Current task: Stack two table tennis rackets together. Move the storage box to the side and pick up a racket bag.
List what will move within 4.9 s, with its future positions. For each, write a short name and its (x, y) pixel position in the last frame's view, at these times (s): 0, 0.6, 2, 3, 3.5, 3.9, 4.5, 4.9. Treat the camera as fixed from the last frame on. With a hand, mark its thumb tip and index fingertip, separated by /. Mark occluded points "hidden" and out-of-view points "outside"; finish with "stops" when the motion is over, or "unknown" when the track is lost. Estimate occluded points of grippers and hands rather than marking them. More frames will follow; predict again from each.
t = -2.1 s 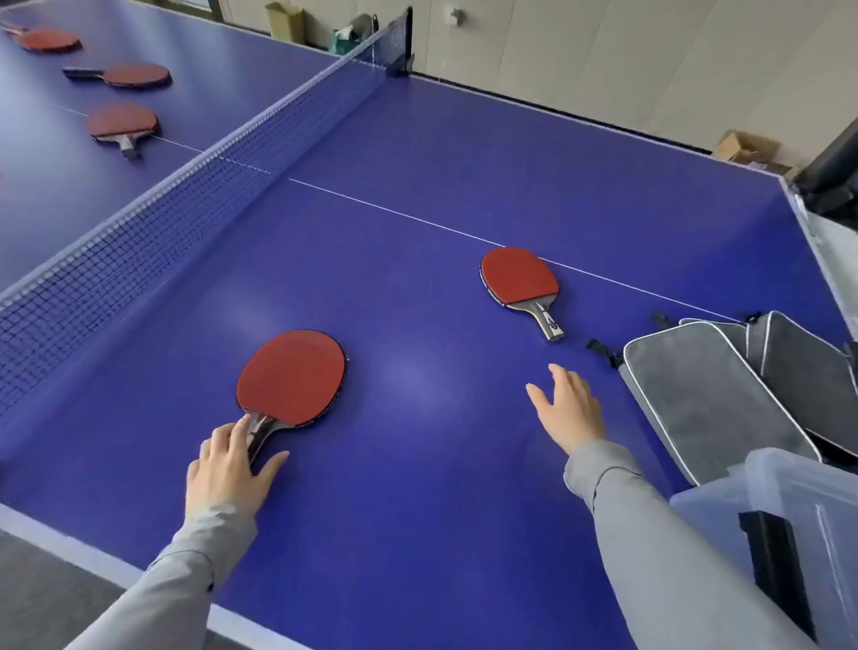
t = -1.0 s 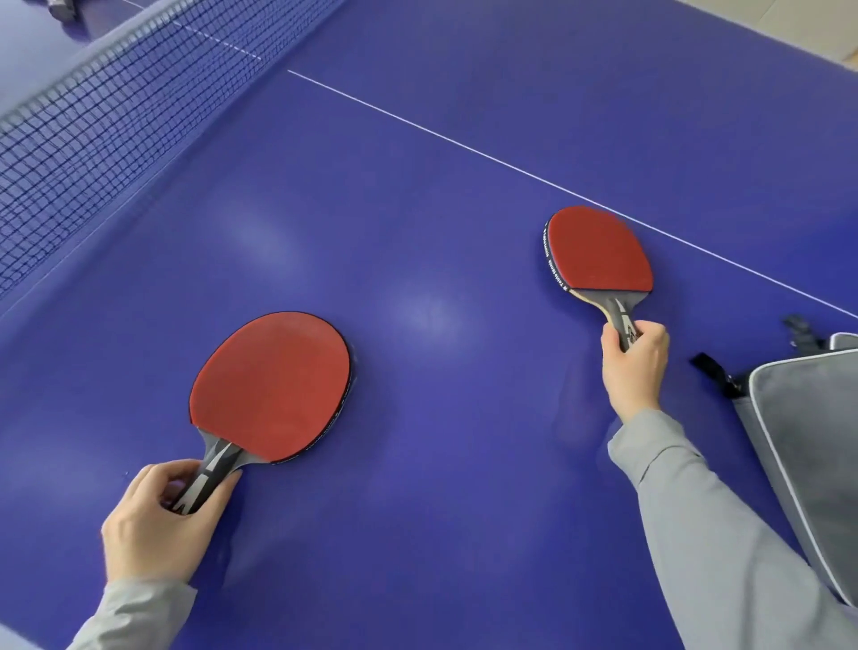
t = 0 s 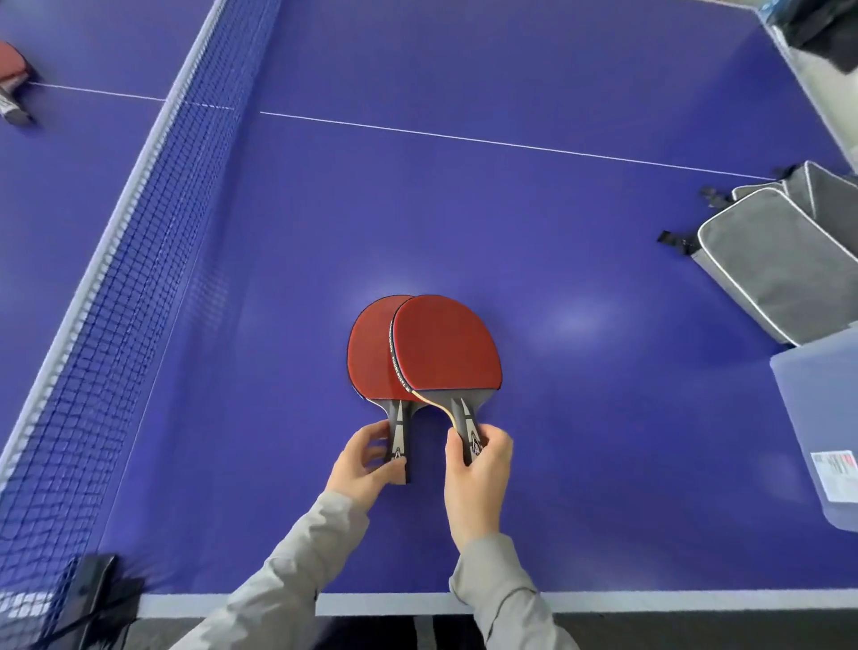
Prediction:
red table tennis racket: (378, 359) (400, 363) (236, 390) (238, 391) (225, 396) stops
red table tennis racket: (446, 355) (401, 358) (226, 386) (227, 388) (218, 386) stops
left hand: (399, 462)/(395, 428) (377, 434)/(393, 430) (229, 472)/(222, 470) (220, 481)/(193, 475) (338, 478)/(308, 442) (463, 444)/(445, 377) (757, 442)/(717, 364) outside
right hand: (454, 429)/(468, 429) (390, 435)/(413, 434) (450, 490)/(472, 441) (450, 489)/(472, 440) (467, 477)/(489, 430) (564, 460)/(587, 416) outside outside

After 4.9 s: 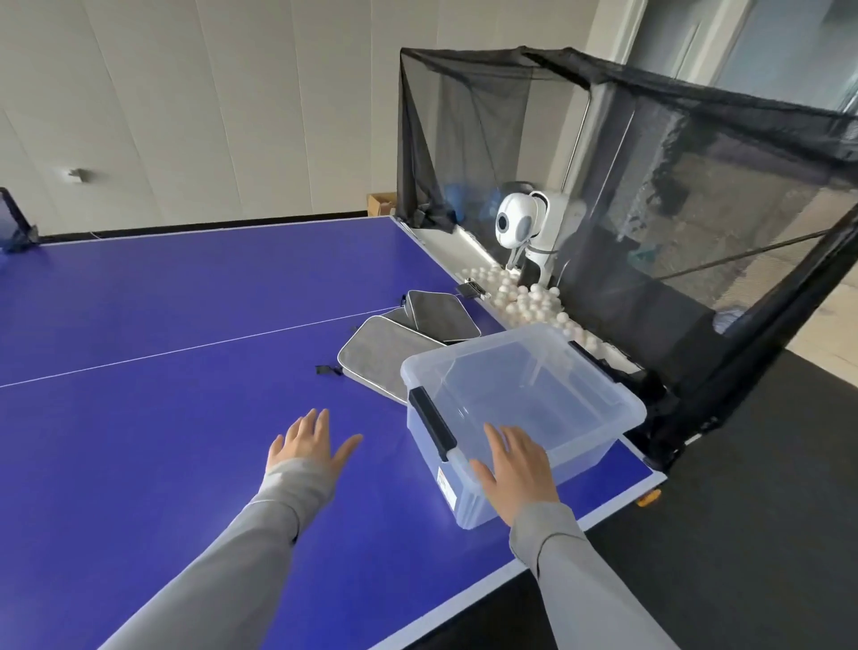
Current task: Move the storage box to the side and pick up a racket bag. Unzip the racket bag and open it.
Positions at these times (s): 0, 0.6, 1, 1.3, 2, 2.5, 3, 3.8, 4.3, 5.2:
gray zippered racket bag: (383, 355) (383, 355) (383, 355) (383, 355) (393, 339) (394, 269) (276, 380) (68, 532) (24, 579) (58, 479)
left hand: (355, 432)/(321, 404) (429, 352)/(398, 348) (429, 357)/(407, 365) (426, 356)/(406, 364) (426, 358)/(405, 363) (368, 341)/(363, 344) (214, 353)/(183, 347) (56, 488)/(44, 446) (15, 511)/(7, 470) outside
right hand: (475, 454)/(487, 418) (481, 356)/(488, 336) (436, 324)/(443, 315) (421, 335)/(433, 330) (414, 319)/(422, 312) (432, 262)/(444, 263) (325, 363)/(334, 354) (41, 416)/(47, 415) (68, 416)/(63, 419) (168, 440)/(162, 440)

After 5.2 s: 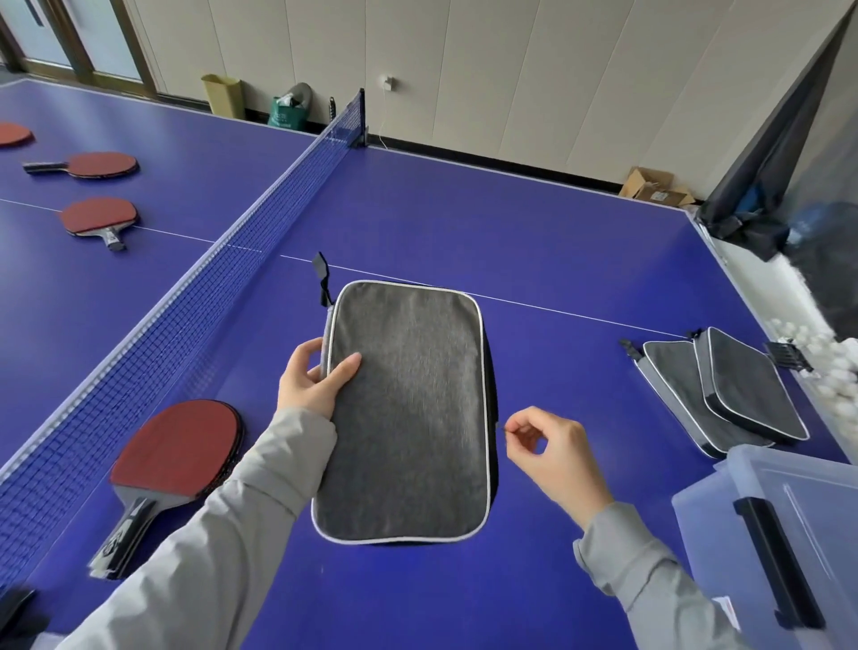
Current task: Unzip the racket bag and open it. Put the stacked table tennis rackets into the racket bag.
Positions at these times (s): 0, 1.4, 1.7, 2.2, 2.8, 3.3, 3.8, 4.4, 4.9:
gray zippered racket bag: (405, 411) (422, 432) (454, 458) (450, 468) (444, 478) (428, 513) (432, 506) stops
left hand: (357, 353)/(337, 341) (360, 393)/(338, 393) (389, 407)/(377, 401) (447, 443)/(421, 412) (392, 476)/(401, 457) (314, 505)/(317, 483) (405, 534)/(378, 481) (373, 520)/(365, 479) (159, 527)/(109, 513)
right hand: (511, 436)/(509, 436) (547, 459)/(534, 452) (527, 451)/(490, 474) (499, 474)/(489, 455) (506, 502)/(509, 480) (551, 545)/(542, 528) (466, 542)/(482, 500) (473, 544)/(488, 501) (496, 557)/(532, 548)

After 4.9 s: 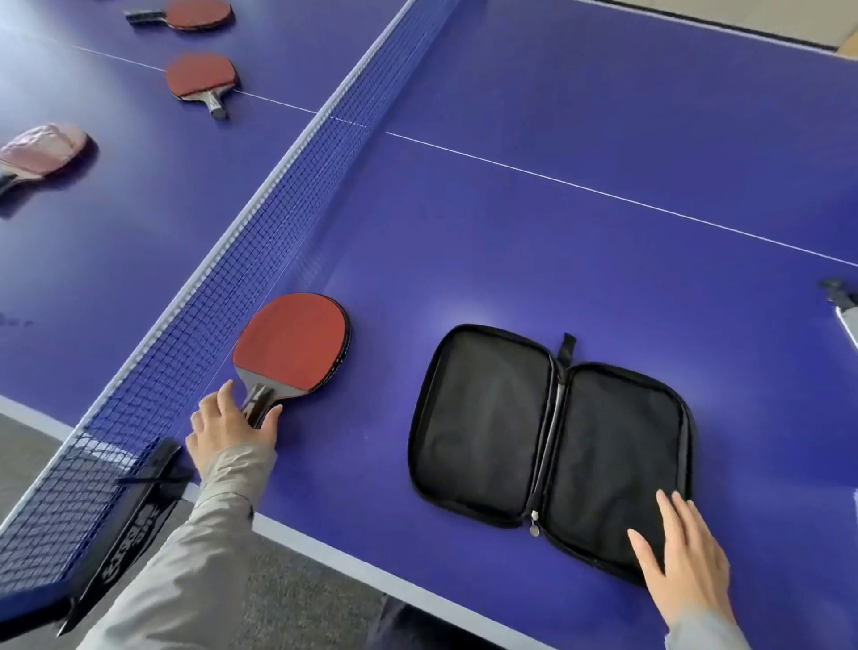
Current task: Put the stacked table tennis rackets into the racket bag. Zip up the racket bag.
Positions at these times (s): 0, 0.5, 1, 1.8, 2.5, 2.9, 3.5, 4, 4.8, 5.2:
red table tennis racket: (290, 354) (289, 353) (300, 347) (596, 427) (614, 436) hidden hidden hidden hidden hidden
red table tennis racket: (286, 348) (286, 348) (297, 342) (596, 423) (617, 433) (626, 440) (626, 440) hidden hidden hidden
gray zippered racket bag: (550, 445) (550, 445) (550, 445) (550, 445) (550, 445) (550, 445) (548, 441) (646, 458) (620, 472) (627, 476)
left hand: (278, 414)/(235, 394) (270, 411)/(251, 408) (286, 404)/(269, 411) (582, 494)/(563, 498) (624, 511)/(593, 504) (588, 503)/(542, 475) (445, 484)/(442, 452) (673, 600)/(699, 546) (598, 450)/(562, 435) (618, 462)/(584, 452)
right hand: (624, 518)/(660, 511) (660, 563)/(691, 523) (652, 544)/(683, 507) (696, 542)/(720, 511) (687, 543)/(704, 513) (694, 552)/(706, 516) (694, 559)/(712, 517) (684, 478)/(691, 465) (693, 509)/(705, 491) (705, 514)/(705, 493)

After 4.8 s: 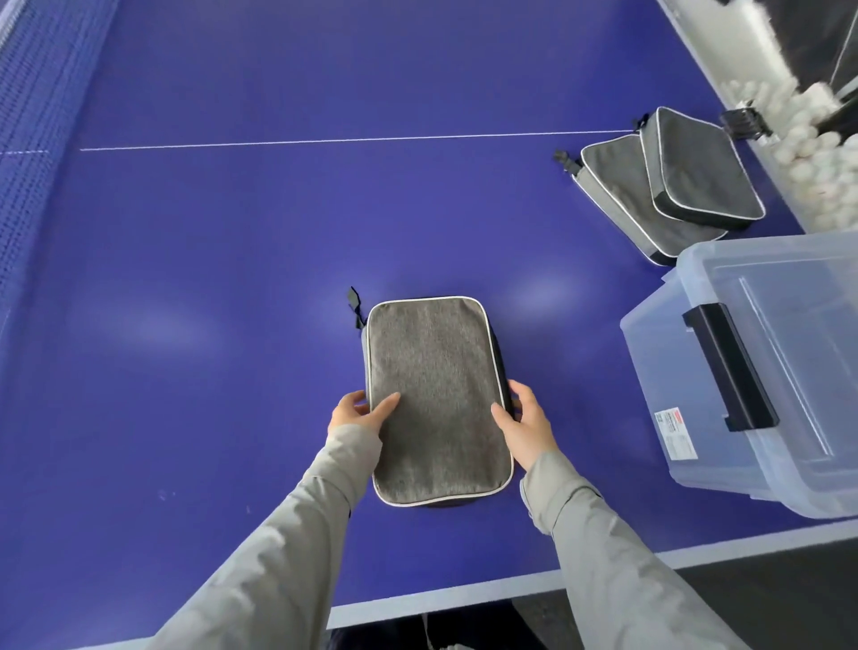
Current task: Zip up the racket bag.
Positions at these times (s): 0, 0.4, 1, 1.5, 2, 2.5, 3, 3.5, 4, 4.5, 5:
gray zippered racket bag: (437, 399) (445, 400) (451, 398) (397, 328) (372, 329) (387, 345) (410, 366) (413, 442) (413, 464) (435, 475) (246, 484)
left hand: (397, 393)/(372, 393) (418, 396)/(395, 399) (425, 392)/(401, 381) (375, 336)/(350, 353) (356, 342)/(332, 366) (357, 357)/(331, 367) (372, 388)/(344, 355) (375, 474)/(355, 399) (398, 479)/(385, 403) (428, 467)/(412, 406) (216, 509)/(188, 461)
right hand: (493, 404)/(504, 381) (508, 401)/(510, 382) (511, 398)/(508, 382) (420, 447)/(449, 439) (428, 445)/(434, 452) (511, 404)/(516, 412) (529, 375)/(531, 374) (528, 320)/(528, 317) (518, 330)/(519, 329) (485, 336)/(486, 335) (403, 446)/(416, 388)

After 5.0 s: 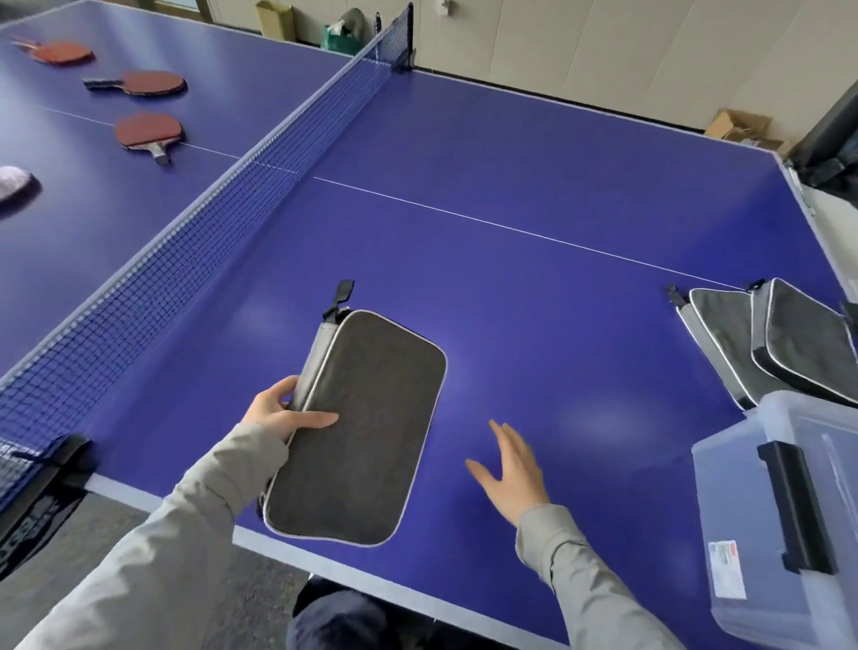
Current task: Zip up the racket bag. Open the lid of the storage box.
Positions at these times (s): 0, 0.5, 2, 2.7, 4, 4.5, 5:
gray zippered racket bag: (354, 426) (216, 378) (200, 376) hidden hidden hidden hidden
clear storage box lid: (818, 516) (818, 516) (818, 516) (818, 516) outside outside outside
left hand: (338, 428)/(327, 391) (185, 367)/(196, 348) (338, 406)/(341, 359) (687, 532)/(678, 453) (837, 517)/(750, 442) outside/(798, 486) (822, 527)/(793, 494)
right hand: (469, 457)/(492, 419) (383, 452)/(425, 414) (403, 440)/(445, 407) (769, 648)/(855, 617) outside outside outside

